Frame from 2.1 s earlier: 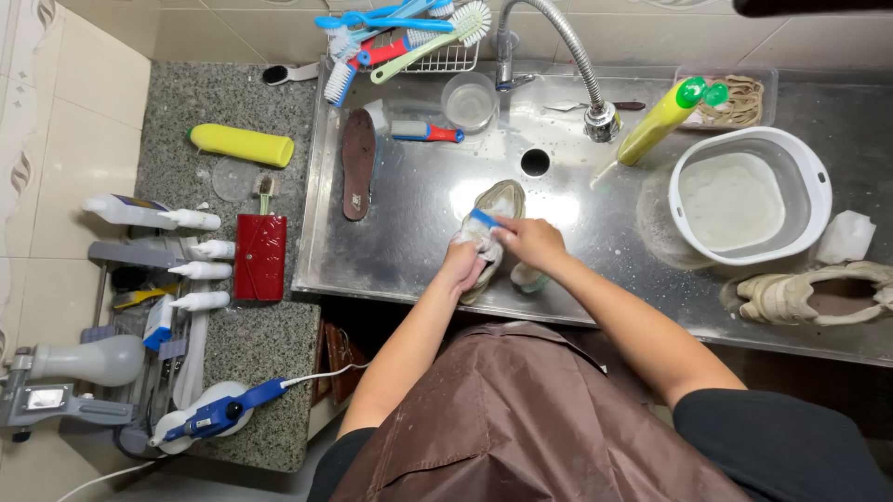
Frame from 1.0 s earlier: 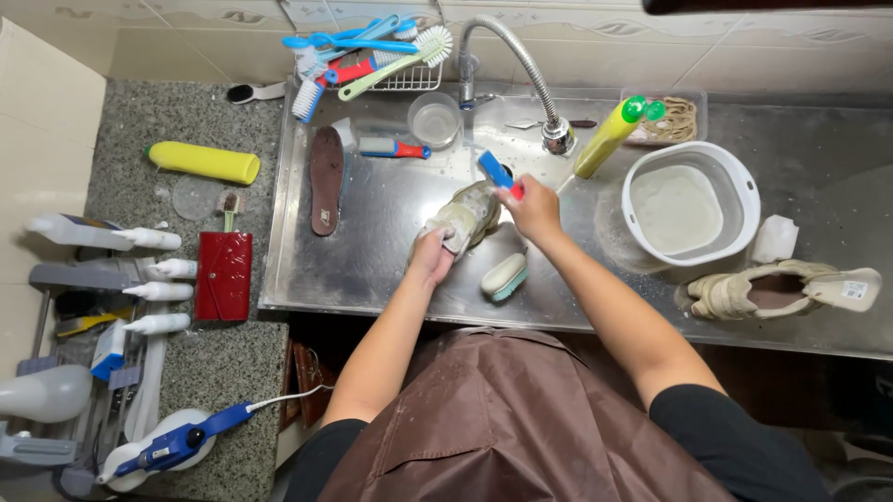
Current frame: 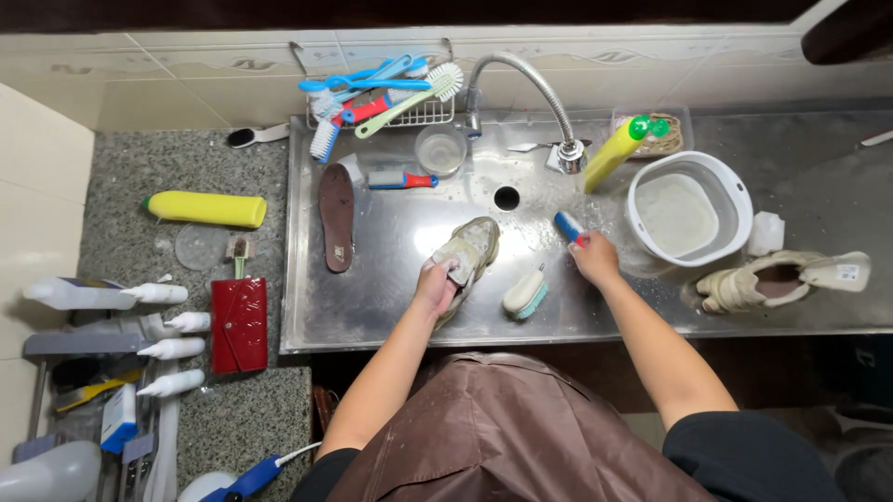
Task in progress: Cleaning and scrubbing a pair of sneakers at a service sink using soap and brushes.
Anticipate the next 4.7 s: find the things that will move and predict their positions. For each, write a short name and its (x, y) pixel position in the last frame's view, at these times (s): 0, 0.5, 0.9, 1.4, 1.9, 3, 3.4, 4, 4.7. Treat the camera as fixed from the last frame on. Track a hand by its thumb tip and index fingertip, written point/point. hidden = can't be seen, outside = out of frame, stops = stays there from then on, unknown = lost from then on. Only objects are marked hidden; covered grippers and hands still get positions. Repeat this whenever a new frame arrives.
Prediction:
beige sneaker: (463, 259) (466, 260) (470, 256) (462, 247) (480, 244) (462, 271) (452, 264) (468, 273) (468, 274)
blue scrub brush with red handle: (572, 233) (574, 209) (580, 212) (588, 216) stops
flexible chrome faucet hose: (544, 89) (544, 89) (532, 96) (479, 122) (490, 134) stops
left hand: (456, 260)/(459, 242) (460, 261)/(461, 245) (460, 245)/(472, 237) (457, 231)/(462, 223) (465, 242)/(464, 222) (468, 223)/(467, 218) (443, 208)/(454, 218) (490, 242)/(486, 235) (486, 253)/(477, 241)
right hand: (569, 247)/(581, 240) (571, 228)/(594, 201) (528, 187)/(538, 159) (472, 214)/(470, 186) (498, 247)/(494, 233) (475, 232)/(470, 222) (469, 208)/(467, 215) (498, 244)/(493, 234) (487, 242)/(484, 245)

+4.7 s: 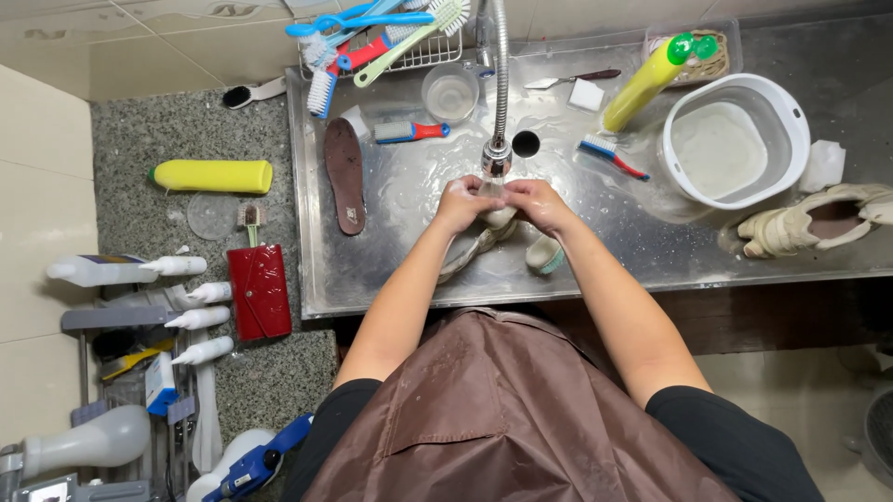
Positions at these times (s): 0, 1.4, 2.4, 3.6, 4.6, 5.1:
beige sneaker: (483, 227) (506, 223) (482, 227) (466, 206) (486, 214) (476, 212)
left hand: (501, 204)/(491, 192) (523, 168)/(517, 176) (501, 183)/(497, 182) (475, 205)/(483, 190) (491, 211)/(496, 198) (489, 189)/(491, 178)
right hand: (501, 191)/(499, 195) (527, 184)/(521, 184) (516, 179)/(508, 175) (486, 201)/(485, 192) (507, 198)/(495, 173) (499, 205)/(500, 194)

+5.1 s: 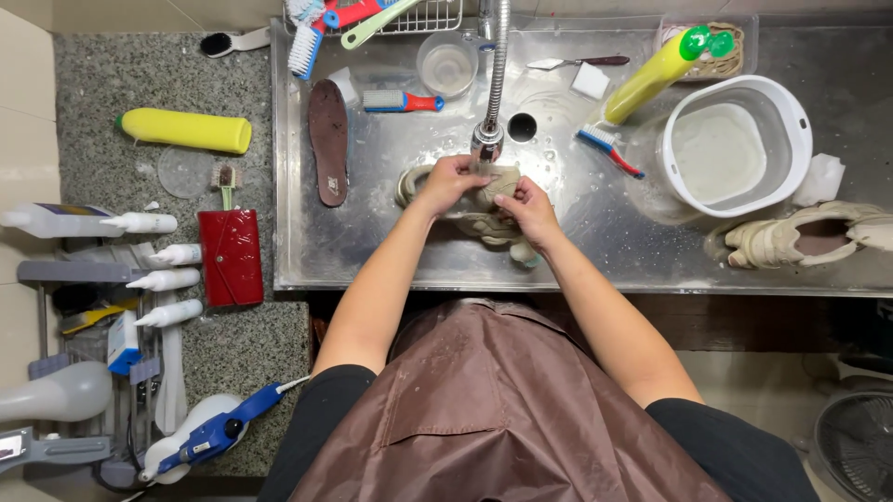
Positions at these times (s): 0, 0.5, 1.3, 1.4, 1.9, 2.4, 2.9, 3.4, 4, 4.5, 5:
beige sneaker: (472, 204) (449, 208) (463, 204) (462, 204) (473, 201) (477, 204) (479, 203) (475, 198) (491, 204) (505, 204) (510, 195)
left hand: (487, 181)/(490, 169) (470, 184)/(464, 167) (445, 178)/(441, 158) (460, 199)/(441, 161) (475, 188)/(472, 181) (465, 182)/(472, 181) (466, 181)/(468, 182) (463, 209)/(467, 210) (468, 179)/(449, 143) (460, 167)/(466, 157) (460, 170)/(491, 183)
right hand: (496, 199)/(498, 188) (472, 207)/(477, 194) (478, 188)/(473, 181) (479, 185)/(473, 180) (488, 180)/(481, 173) (487, 183)/(484, 180) (503, 179)/(493, 170) (451, 260)/(502, 196) (501, 244)/(514, 202) (534, 205)/(529, 182) (557, 137)/(544, 162)

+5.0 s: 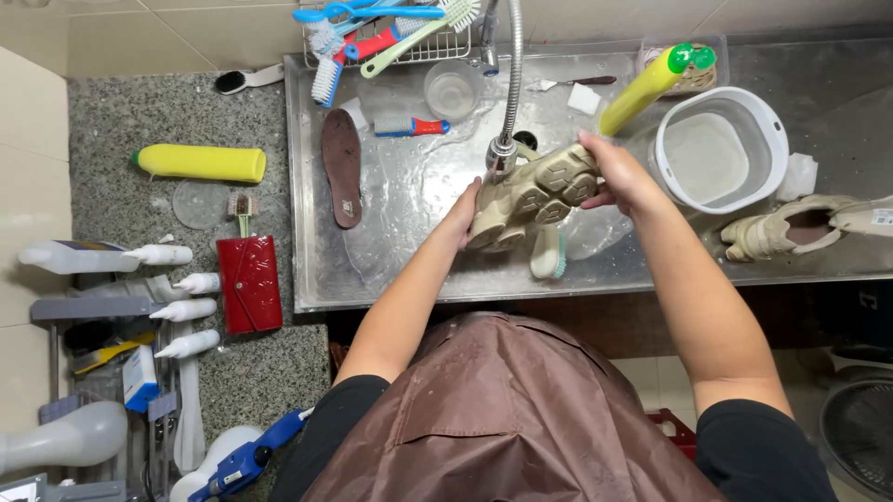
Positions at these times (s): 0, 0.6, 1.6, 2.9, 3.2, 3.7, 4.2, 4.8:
beige sneaker: (533, 197) (514, 209) (539, 203) (388, 216) (396, 220) (412, 223) (444, 212) (448, 217)
blue scrub brush with red handle: (605, 162) (605, 162) (605, 162) (605, 162) (605, 162) (596, 167) (588, 171) (547, 124)
left hand: (480, 179)/(509, 191) (463, 191)/(464, 175) (494, 199)/(489, 179) (340, 203)/(359, 189) (349, 203)/(364, 191) (387, 200)/(375, 194) (460, 198)/(435, 182) (457, 203)/(433, 188)
right hand: (583, 136)/(568, 162) (574, 190)/(563, 186) (589, 207)/(583, 198) (474, 161)/(476, 161) (457, 84)/(479, 41) (513, 50)/(507, 56) (599, 187)/(607, 163) (549, 135)/(566, 121)

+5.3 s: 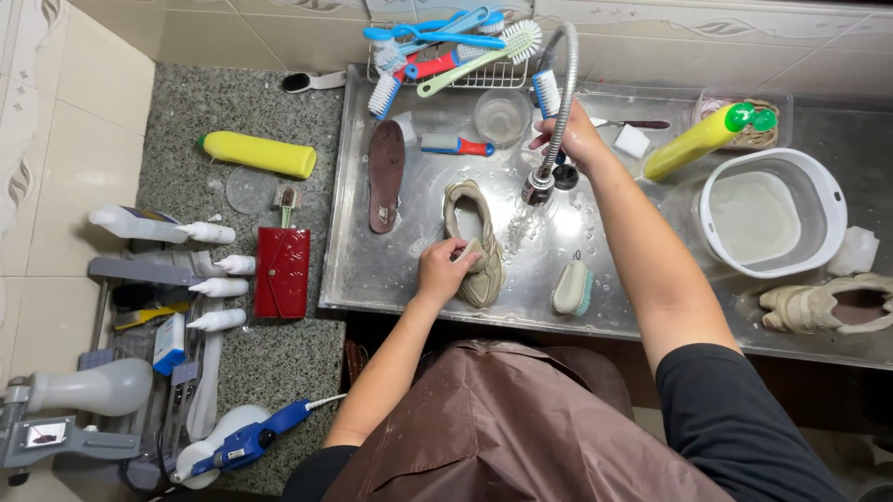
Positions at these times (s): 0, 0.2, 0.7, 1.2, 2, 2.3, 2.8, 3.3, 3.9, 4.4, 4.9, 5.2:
beige sneaker: (473, 241) (470, 238) (472, 246) (471, 246) (465, 242) (466, 240) (466, 240) (483, 252) (507, 229) (503, 235) (518, 249) (539, 258)
blue scrub brush with red handle: (548, 103) (523, 164) (528, 225) (527, 224) (539, 103) (553, 157) (645, 212) (665, 295) (663, 305) (588, 278) (584, 251) (606, 282)
left hand: (478, 254)/(466, 247) (476, 248)/(466, 241) (466, 228)/(464, 227) (453, 251)/(457, 239) (444, 253)/(441, 242) (442, 254)/(440, 244) (432, 240)/(428, 229) (500, 189)/(488, 193) (497, 223)/(482, 208) (495, 237)/(474, 228) (490, 281)/(494, 281) (515, 277)/(515, 246)
right hand: (542, 121)/(549, 100) (524, 174)/(528, 160) (524, 224)/(517, 220) (530, 210)/(521, 218) (517, 95)/(546, 96) (554, 88)/(546, 95) (630, 227)/(645, 195) (654, 306)/(678, 275) (653, 317)/(680, 289) (561, 288)/(576, 267) (555, 257)/(566, 229) (566, 279)/(586, 256)

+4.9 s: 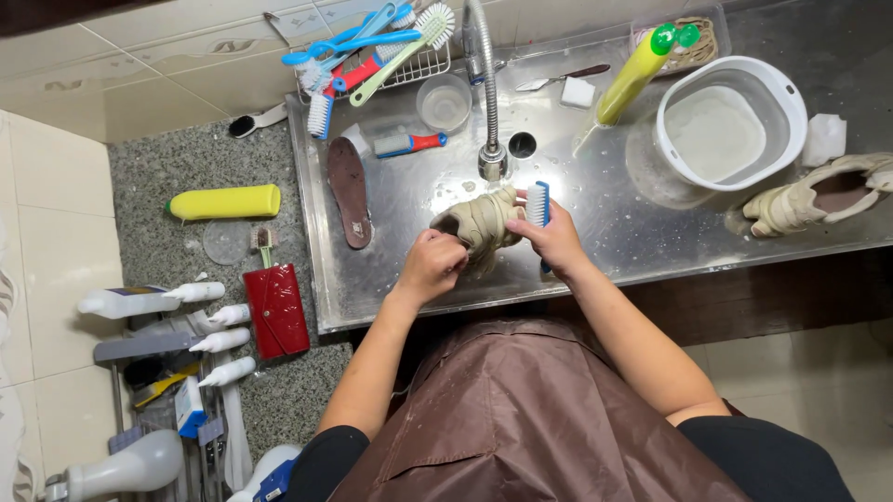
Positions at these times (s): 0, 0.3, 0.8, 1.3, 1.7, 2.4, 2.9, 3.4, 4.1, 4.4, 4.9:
beige sneaker: (477, 226) (500, 229) (476, 233) (462, 239) (482, 230) (483, 235) (476, 225) (473, 225) (466, 228) (464, 227) (450, 242)
blue scrub brush with red handle: (540, 211) (569, 234) (541, 277) (586, 253) (737, 145) (719, 134) (712, 130) (712, 137) (719, 139) (520, 231) (455, 218)
left hand: (456, 264)/(458, 263) (479, 254)/(470, 223) (472, 273)/(453, 268) (456, 254)/(455, 237) (480, 247)/(474, 230) (477, 238)/(480, 218) (473, 230)/(472, 206) (470, 225)/(469, 204) (460, 223)/(464, 201) (447, 225)/(458, 202) (388, 217)/(445, 211)
right hand: (511, 223)/(517, 194) (527, 242)/(542, 214) (515, 296)/(517, 258) (579, 256)/(580, 227) (736, 155)/(740, 135) (713, 149)/(717, 131) (703, 149)/(711, 133) (712, 152)/(715, 139) (719, 150)/(732, 131) (525, 245)/(522, 222) (464, 231)/(453, 211)

